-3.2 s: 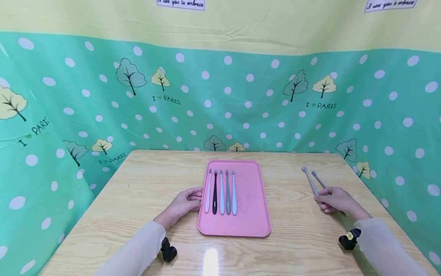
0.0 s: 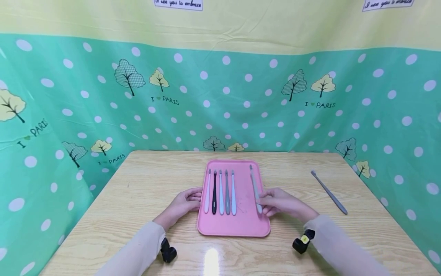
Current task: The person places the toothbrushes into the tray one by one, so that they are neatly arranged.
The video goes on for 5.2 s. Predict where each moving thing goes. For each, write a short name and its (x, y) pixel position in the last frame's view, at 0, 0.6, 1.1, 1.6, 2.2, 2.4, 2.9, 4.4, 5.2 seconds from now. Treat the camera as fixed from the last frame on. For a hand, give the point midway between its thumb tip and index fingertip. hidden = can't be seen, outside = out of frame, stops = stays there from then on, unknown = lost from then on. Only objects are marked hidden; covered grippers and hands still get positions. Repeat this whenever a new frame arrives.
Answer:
light gray toothbrush: (256, 189) (245, 191) (243, 191) stops
right hand: (256, 203) (244, 205) (241, 205) (239, 206) (239, 205) (239, 204) (239, 202) (243, 199) (257, 195)

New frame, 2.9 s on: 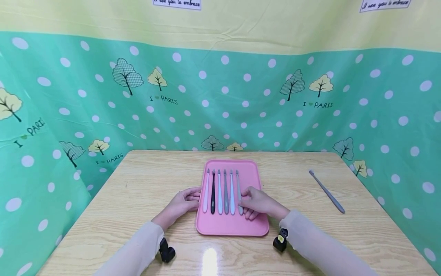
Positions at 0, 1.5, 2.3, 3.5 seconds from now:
right hand: (237, 201) (242, 198) (255, 194) (306, 194)

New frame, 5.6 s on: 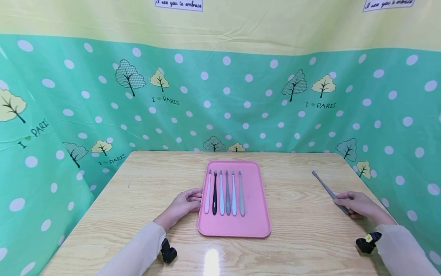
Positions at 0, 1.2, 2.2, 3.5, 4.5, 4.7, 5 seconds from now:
dark gray toothbrush: hidden (326, 192) (306, 190) (264, 192) (251, 193) stops

